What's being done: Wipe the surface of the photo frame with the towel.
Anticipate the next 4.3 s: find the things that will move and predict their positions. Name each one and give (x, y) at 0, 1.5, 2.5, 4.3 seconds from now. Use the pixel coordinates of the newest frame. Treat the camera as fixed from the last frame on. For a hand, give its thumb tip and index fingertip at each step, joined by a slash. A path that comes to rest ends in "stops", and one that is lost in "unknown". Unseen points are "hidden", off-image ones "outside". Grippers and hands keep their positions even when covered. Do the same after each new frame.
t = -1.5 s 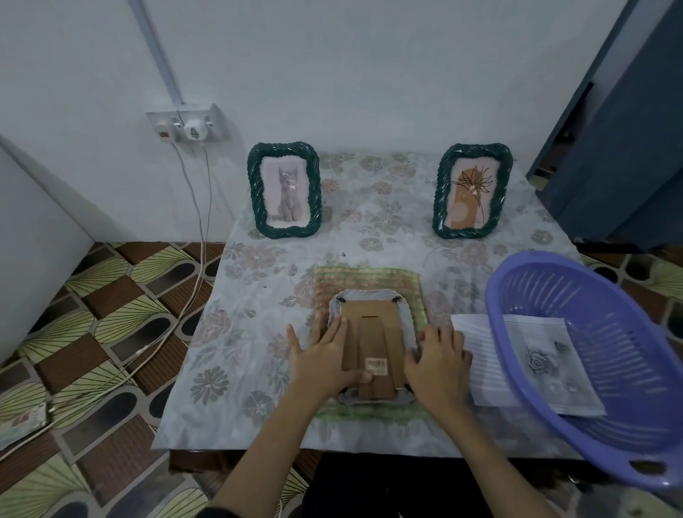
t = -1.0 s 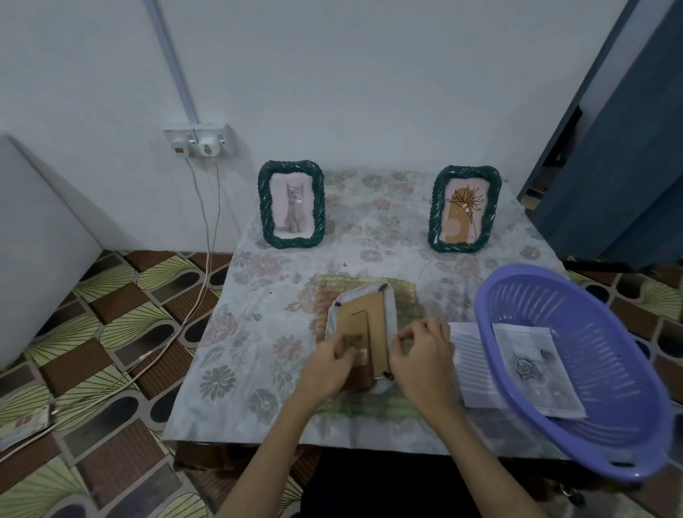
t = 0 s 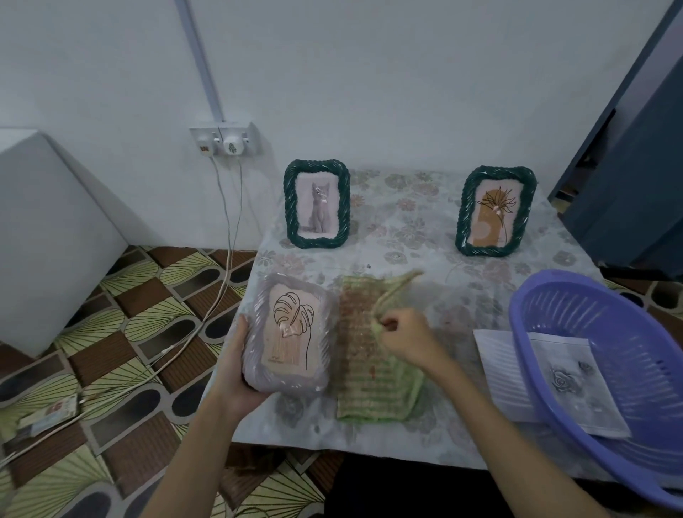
grey photo frame with leaf picture: (290, 334) (643, 426) hidden outside
green checked towel: (378, 347) (633, 314) outside outside
left hand: (250, 312)/(290, 316) (363, 300)/outside unknown
right hand: (380, 331)/(383, 338) outside outside outside

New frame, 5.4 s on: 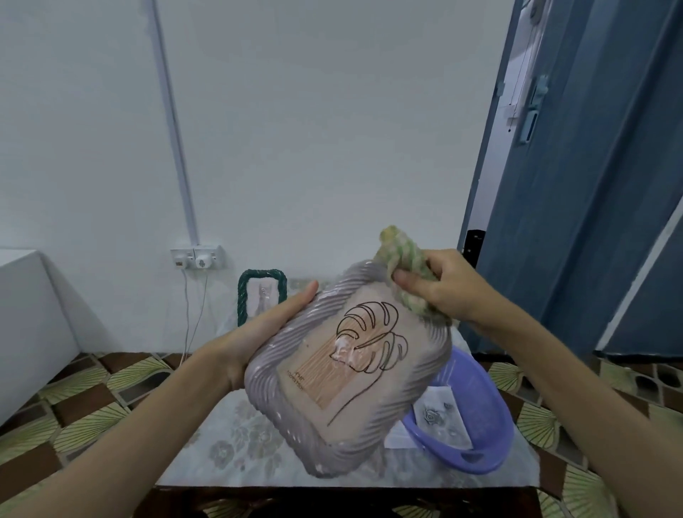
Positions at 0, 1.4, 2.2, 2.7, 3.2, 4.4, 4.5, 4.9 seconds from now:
grey photo frame with leaf picture: (348, 366) (340, 365) (321, 338) (309, 322) (333, 298) (331, 326) (332, 324) (336, 321)
green checked towel: (404, 269) (410, 244) (390, 267) (434, 256) (409, 302) (432, 319) (426, 322) (430, 312)
right hand: (387, 273)/(393, 281) (404, 249)/(396, 243) (386, 286)/(377, 278) (444, 229)/(434, 238) (390, 292)/(383, 294) (414, 325)/(413, 310) (409, 320)/(412, 307) (409, 319)/(420, 291)

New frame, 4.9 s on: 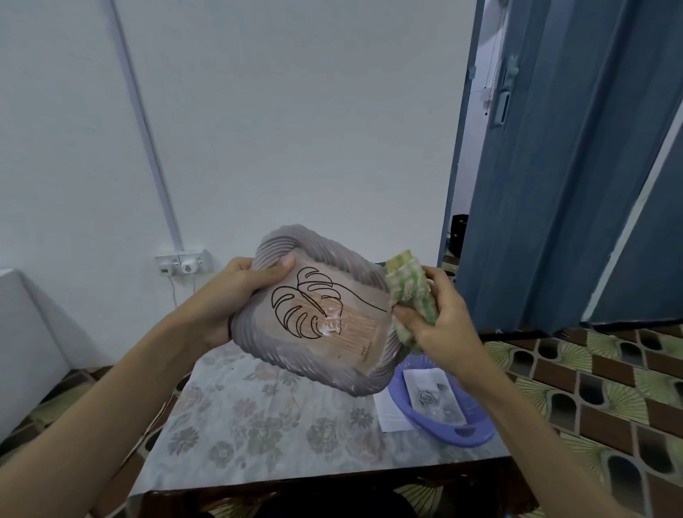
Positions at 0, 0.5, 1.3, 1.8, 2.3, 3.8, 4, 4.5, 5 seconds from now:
grey photo frame with leaf picture: (318, 311) (327, 325) (322, 327) (337, 357) (301, 296) (312, 289) (306, 287) (305, 288) (314, 283)
green checked towel: (411, 295) (423, 285) (439, 280) (374, 277) (439, 254) (393, 307) (384, 307) (419, 301) (389, 313)
left hand: (297, 263)/(307, 284) (300, 278)/(310, 295) (288, 287)/(305, 302) (318, 304)/(323, 321) (266, 260)/(276, 274) (273, 262)/(289, 274) (267, 261)/(280, 273) (257, 269)/(275, 271) (276, 267)/(281, 281)
right hand: (391, 303)/(400, 275) (414, 289)/(413, 280) (433, 267)/(426, 263) (346, 273)/(353, 276) (448, 221)/(437, 224) (393, 261)/(388, 273) (366, 289)/(373, 277) (443, 263)/(415, 271) (391, 280)/(384, 284)

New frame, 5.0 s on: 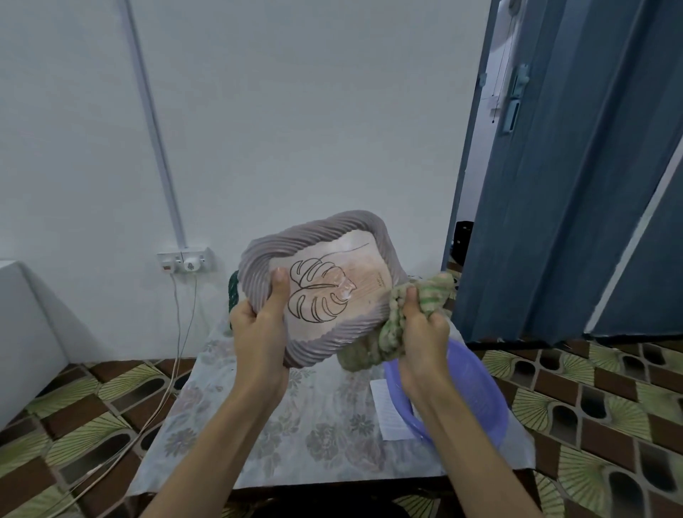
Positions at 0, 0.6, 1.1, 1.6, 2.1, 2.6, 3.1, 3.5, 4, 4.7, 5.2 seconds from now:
grey photo frame with leaf picture: (323, 287) (321, 295) (330, 292) (325, 294) (321, 294) (322, 306) (321, 302) (320, 304) (321, 318) (321, 309) (344, 293)
green checked towel: (397, 319) (412, 332) (392, 328) (414, 317) (371, 339) (391, 328) (385, 324) (411, 302) (436, 295) (450, 297) (419, 310)
left hand: (286, 269)/(290, 284) (279, 282)/(290, 283) (294, 288)/(304, 314) (280, 295)/(297, 293) (286, 296)/(297, 295) (282, 310)/(301, 302) (284, 305)/(304, 298) (283, 305)/(292, 302) (278, 309)/(286, 309) (278, 293)/(287, 295) (302, 294)/(319, 292)
right hand: (401, 286)/(393, 290) (438, 298)/(412, 299) (390, 290)/(382, 296) (426, 289)/(409, 287) (374, 300)/(366, 304) (391, 297)/(387, 301) (380, 294)/(378, 295) (391, 286)/(396, 280) (423, 279)/(421, 278) (451, 271)/(439, 272) (392, 300)/(386, 298)

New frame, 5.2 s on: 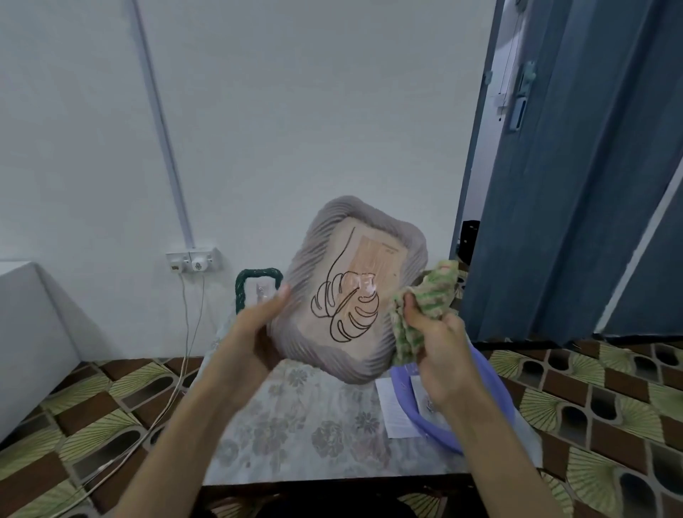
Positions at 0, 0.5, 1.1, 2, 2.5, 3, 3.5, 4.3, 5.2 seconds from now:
grey photo frame with leaf picture: (348, 289) (315, 285) (335, 283) (328, 295) (333, 301) (335, 302) (328, 308) (342, 322) (347, 305)
green checked towel: (423, 307) (426, 306) (391, 312) (406, 328) (411, 334) (412, 333) (439, 330) (400, 319) (423, 322)
left hand: (306, 290)/(323, 289) (259, 258)/(297, 271) (294, 254)/(298, 270) (277, 272)/(308, 281) (284, 276)/(317, 287) (283, 277)/(317, 287) (278, 283)/(311, 292) (298, 296)/(326, 307) (295, 282)/(325, 295)
right hand: (396, 297)/(390, 295) (432, 279)/(407, 279) (363, 315)/(378, 298) (385, 326)/(381, 309) (396, 310)/(393, 308) (385, 322)/(385, 318) (432, 304)/(437, 298) (397, 302)/(392, 323) (400, 314)/(392, 301)

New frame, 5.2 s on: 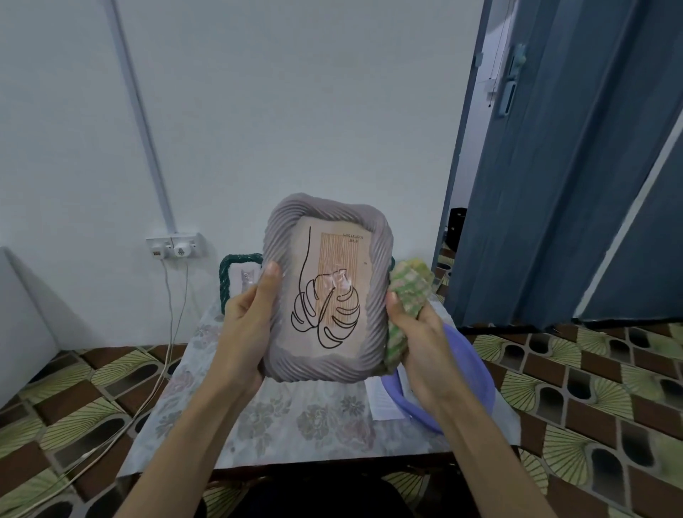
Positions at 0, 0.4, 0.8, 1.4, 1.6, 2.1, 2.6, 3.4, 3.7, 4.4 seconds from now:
grey photo frame with leaf picture: (329, 287) (325, 286) (339, 302) (313, 274) (312, 274) (296, 270) (290, 275) (297, 263) (308, 269) (304, 266)
green checked towel: (407, 304) (390, 301) (411, 294) (360, 342) (367, 333) (359, 337) (399, 323) (404, 314) (393, 328) (383, 329)
left hand: (275, 264)/(307, 277) (275, 260)/(306, 284) (294, 271)/(318, 297) (280, 265)/(289, 312) (283, 268)/(273, 322) (261, 248)/(284, 288) (238, 253)/(272, 267) (235, 240)/(272, 256) (248, 243)/(282, 259) (251, 250)/(285, 256)
right hand: (383, 297)/(376, 284) (379, 273)/(370, 261) (401, 268)/(390, 267) (353, 317)/(355, 316) (356, 311)/(361, 320) (356, 305)/(348, 294) (412, 290)/(379, 291) (398, 261)/(374, 280) (385, 280)/(364, 278) (384, 292)/(373, 287)

